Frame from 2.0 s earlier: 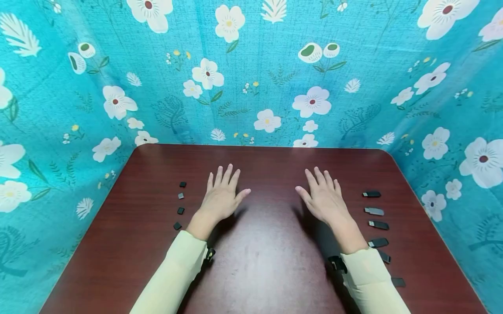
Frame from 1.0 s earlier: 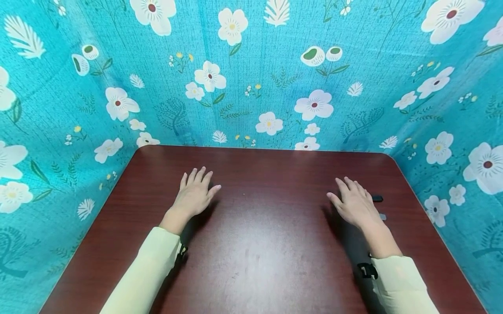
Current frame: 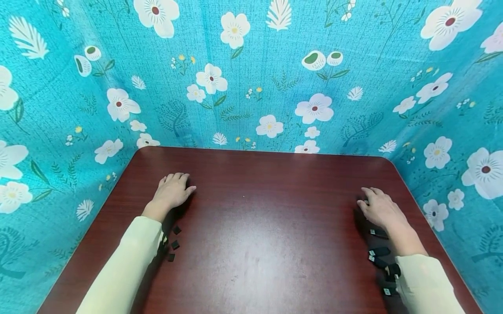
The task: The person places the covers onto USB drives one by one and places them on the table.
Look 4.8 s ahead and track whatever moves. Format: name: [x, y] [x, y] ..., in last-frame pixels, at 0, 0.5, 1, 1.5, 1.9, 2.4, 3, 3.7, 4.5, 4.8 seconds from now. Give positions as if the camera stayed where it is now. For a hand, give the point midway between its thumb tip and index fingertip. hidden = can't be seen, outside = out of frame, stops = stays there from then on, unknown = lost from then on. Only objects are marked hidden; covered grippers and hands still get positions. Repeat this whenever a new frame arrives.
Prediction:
black USB drive: [374, 201] [374, 201] [372, 202] [372, 198] [364, 193] [343, 191] [326, 193] [303, 196] [285, 196] [281, 196]
black USB cap: [185, 186] [185, 186] [184, 184] [184, 184] [191, 183] [205, 187] [224, 192] [239, 195] [251, 194] [255, 194]
left hand: [195, 180] [190, 183] [189, 185] [189, 187] [197, 185] [211, 184] [230, 194] [242, 193] [255, 193] [258, 194]
right hand: [366, 195] [377, 200] [377, 204] [375, 201] [367, 195] [348, 191] [329, 194] [305, 196] [288, 198] [284, 197]

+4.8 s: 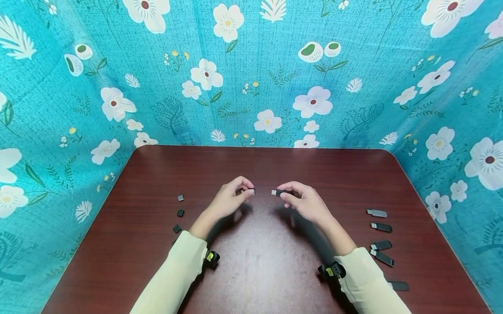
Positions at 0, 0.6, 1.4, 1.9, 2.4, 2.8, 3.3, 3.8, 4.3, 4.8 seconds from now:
black USB drive: [279, 193] [273, 193] [270, 195] [270, 196] [269, 192] [269, 190] [271, 193] [273, 193] [271, 190] [271, 188]
black USB cap: [252, 192] [258, 192] [260, 194] [263, 195] [264, 192] [265, 190] [264, 193] [265, 193] [264, 190] [264, 188]
left hand: [257, 191] [263, 192] [266, 193] [268, 194] [268, 191] [269, 190] [267, 191] [271, 195] [269, 190] [270, 188]
right hand: [283, 193] [278, 193] [274, 195] [274, 195] [271, 191] [271, 191] [277, 194] [280, 194] [279, 192] [279, 190]

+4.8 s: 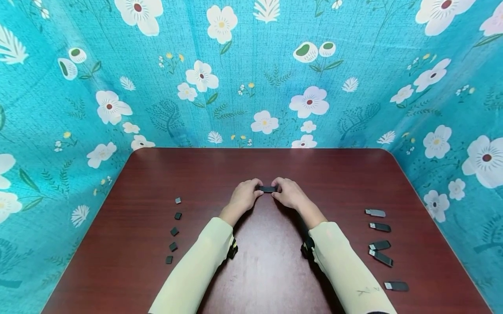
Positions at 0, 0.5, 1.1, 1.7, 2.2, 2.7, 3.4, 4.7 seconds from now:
gray USB drive: [375, 213] [375, 213] [375, 213] [375, 213] hidden hidden [376, 211] [355, 205]
gray USB cap: [178, 201] [178, 201] [178, 201] hidden hidden hidden [177, 202] [194, 196]
left hand: [267, 189] [265, 189] [235, 187] [211, 190] [197, 194] [186, 198] [182, 202] [200, 196]
right hand: [277, 191] [277, 189] [309, 191] [330, 196] [346, 201] [362, 205] [374, 210] [359, 204]

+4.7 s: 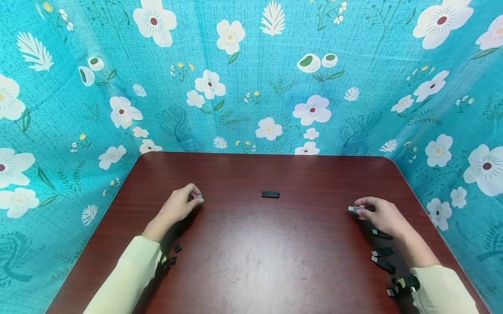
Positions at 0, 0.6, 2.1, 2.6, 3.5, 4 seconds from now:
gray USB drive: [357, 210] [328, 202] [288, 202] [283, 203] [275, 205] [273, 205]
gray USB cap: [200, 198] [223, 200] [255, 202] [259, 203] [263, 204] [264, 205]
left hand: [205, 198] [229, 201] [261, 204] [266, 204] [270, 205] [272, 206]
right hand: [361, 209] [334, 205] [293, 204] [287, 204] [280, 205] [279, 206]

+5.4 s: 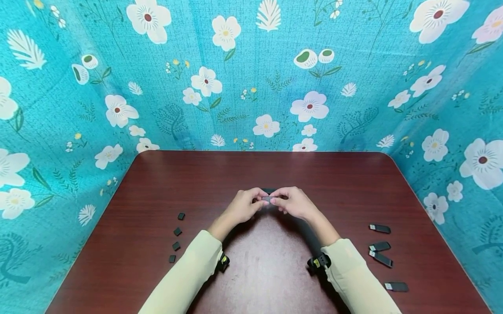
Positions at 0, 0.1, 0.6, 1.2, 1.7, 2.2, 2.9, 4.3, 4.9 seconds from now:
left hand: [272, 200] [272, 200] [272, 201] [269, 202] [268, 201] [254, 200] [223, 204] [186, 214] [185, 216]
right hand: [274, 201] [275, 200] [281, 202] [279, 202] [278, 201] [292, 197] [321, 203] [376, 226] [387, 228]

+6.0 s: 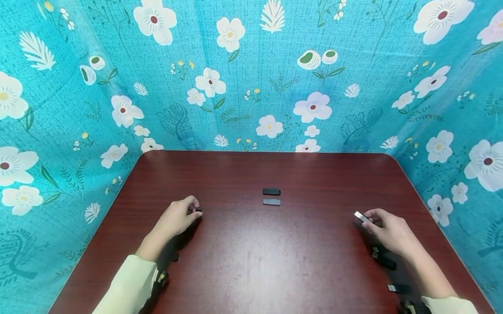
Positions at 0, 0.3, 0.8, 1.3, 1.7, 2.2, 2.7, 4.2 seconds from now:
black USB drive: [363, 219] [352, 218] [336, 216] [327, 215] [320, 214] [313, 213] [307, 212] [289, 213]
black USB cap: [198, 210] [207, 211] [222, 209] [228, 210] [233, 210] [238, 210] [244, 209] [259, 212]
left hand: [203, 211] [213, 212] [227, 211] [234, 212] [238, 213] [244, 212] [249, 212] [264, 214]
right hand: [369, 222] [357, 220] [342, 218] [333, 216] [326, 215] [319, 215] [312, 214] [294, 214]

